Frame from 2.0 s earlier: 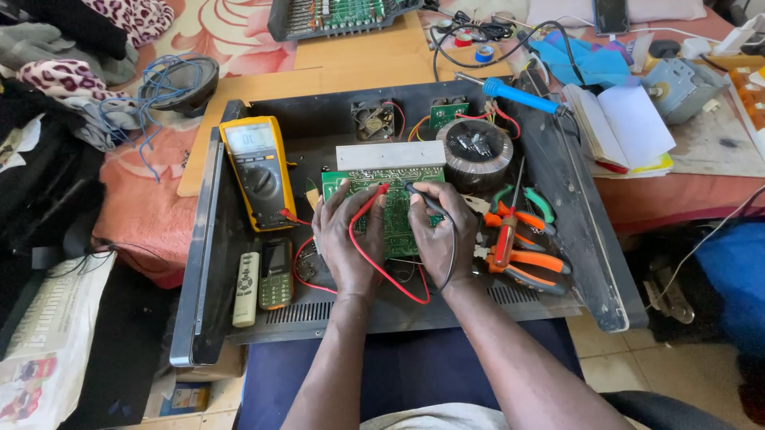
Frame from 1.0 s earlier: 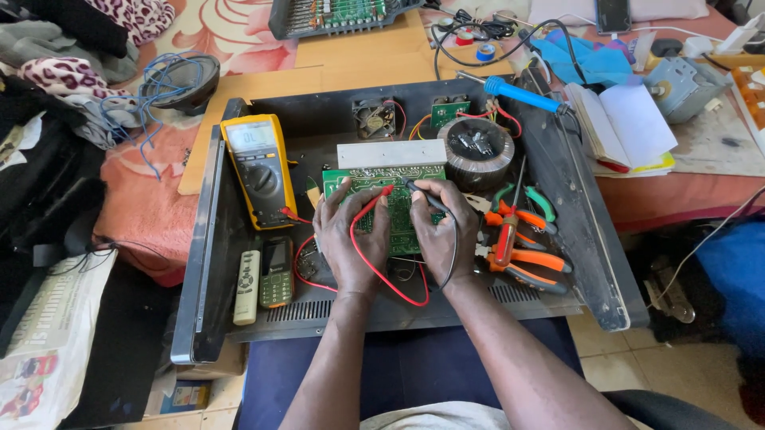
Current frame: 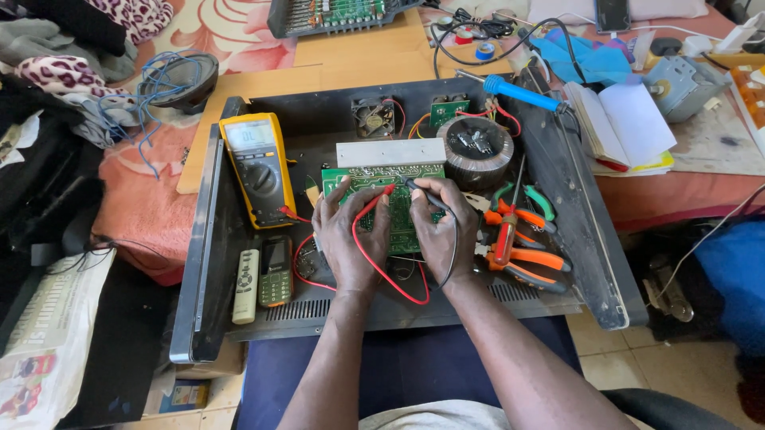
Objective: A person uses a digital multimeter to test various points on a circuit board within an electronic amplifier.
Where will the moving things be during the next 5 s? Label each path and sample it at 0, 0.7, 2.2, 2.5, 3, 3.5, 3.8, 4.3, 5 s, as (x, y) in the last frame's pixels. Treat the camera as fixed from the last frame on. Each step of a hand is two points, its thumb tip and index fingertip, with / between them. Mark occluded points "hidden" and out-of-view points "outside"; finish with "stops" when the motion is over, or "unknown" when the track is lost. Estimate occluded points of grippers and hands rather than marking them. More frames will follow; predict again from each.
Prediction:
red multimeter probe: (388, 190) (389, 191) (387, 188) (386, 188) (370, 180) stops
black multimeter probe: (417, 188) (419, 185) (418, 185) (417, 185) (407, 186) (403, 184) stops
left hand: (385, 200)/(382, 192) (386, 200)/(383, 192) (386, 195)/(383, 188) (386, 195)/(382, 188) (371, 194)/(367, 182) stops
right hand: (418, 191)/(416, 180) (422, 189)/(419, 181) (421, 188)/(419, 179) (421, 190)/(418, 179) (410, 194)/(408, 177) (408, 195)/(401, 177) stops

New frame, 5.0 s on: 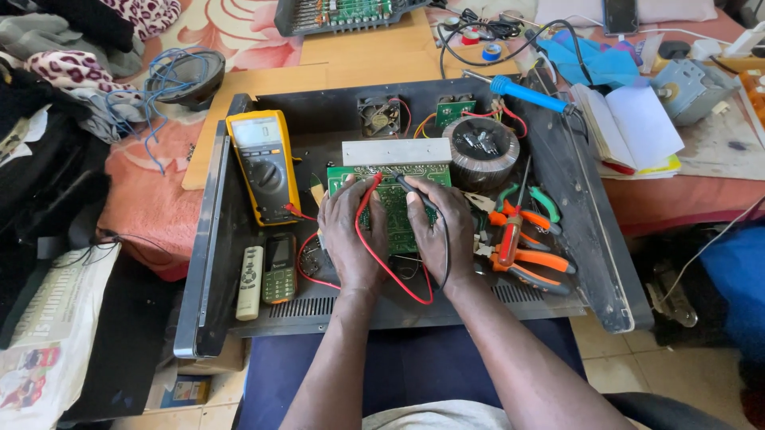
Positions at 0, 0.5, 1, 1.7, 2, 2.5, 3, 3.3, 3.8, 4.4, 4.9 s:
red multimeter probe: (377, 179) (370, 179) (365, 180) (365, 181) (366, 180) (367, 180) (365, 181) (365, 194) (372, 201) (371, 207) (377, 206)
black multimeter probe: (406, 184) (401, 184) (396, 185) (394, 185) (394, 185) (395, 185) (397, 184) (425, 178) (426, 198) (414, 210) (427, 209)
left hand: (373, 196)/(372, 183) (368, 196)/(368, 182) (363, 196)/(362, 183) (364, 195)/(364, 183) (365, 196)/(365, 184) (367, 197)/(365, 184) (364, 198)/(363, 185) (360, 205)/(360, 197) (365, 209)/(367, 208) (364, 215)/(367, 211) (371, 215)/(372, 211)
right hand: (410, 195)/(405, 176) (405, 197)/(402, 176) (400, 198)/(396, 175) (399, 198)/(395, 175) (396, 200)/(394, 177) (397, 198)/(395, 175) (401, 196)/(398, 173) (427, 190)/(427, 170) (433, 201)/(432, 197) (412, 211)/(414, 205) (426, 211)/(430, 206)

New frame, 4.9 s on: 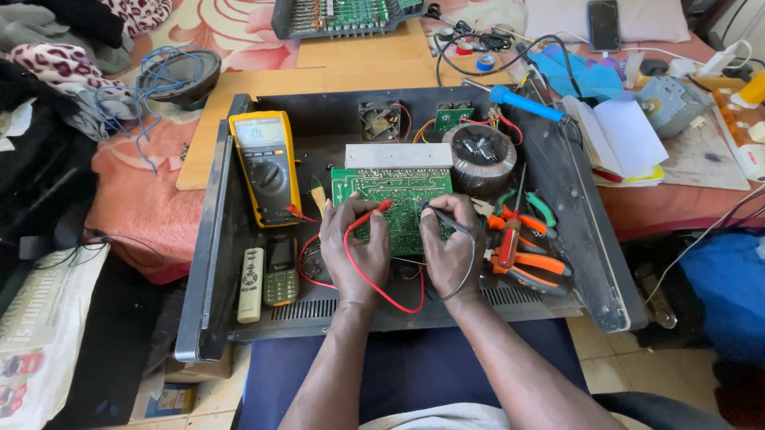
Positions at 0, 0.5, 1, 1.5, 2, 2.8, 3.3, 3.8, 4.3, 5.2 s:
red multimeter probe: (384, 205) (391, 205) (391, 204) (391, 204) (391, 205) (393, 206) (394, 206) (400, 211) stops
black multimeter probe: (432, 209) (426, 208) (426, 207) (424, 207) (423, 206) (427, 205) (431, 198) (433, 193) (429, 199) (427, 200)
left hand: (377, 214)/(379, 210) (386, 212)/(387, 206) (386, 213)/(387, 206) (386, 213)/(387, 208) (385, 212)/(386, 206) (387, 215)/(389, 210) (388, 216)/(387, 207) (401, 218)/(397, 215) (401, 226)/(404, 212) (407, 226)/(407, 212)
right hand: (430, 211)/(434, 207) (424, 211)/(425, 201) (424, 211)/(424, 201) (423, 212)/(424, 200) (422, 212)/(422, 199) (424, 209)/(423, 198) (434, 200)/(428, 192) (434, 198)/(431, 186) (435, 204)/(426, 195) (431, 204)/(423, 195)

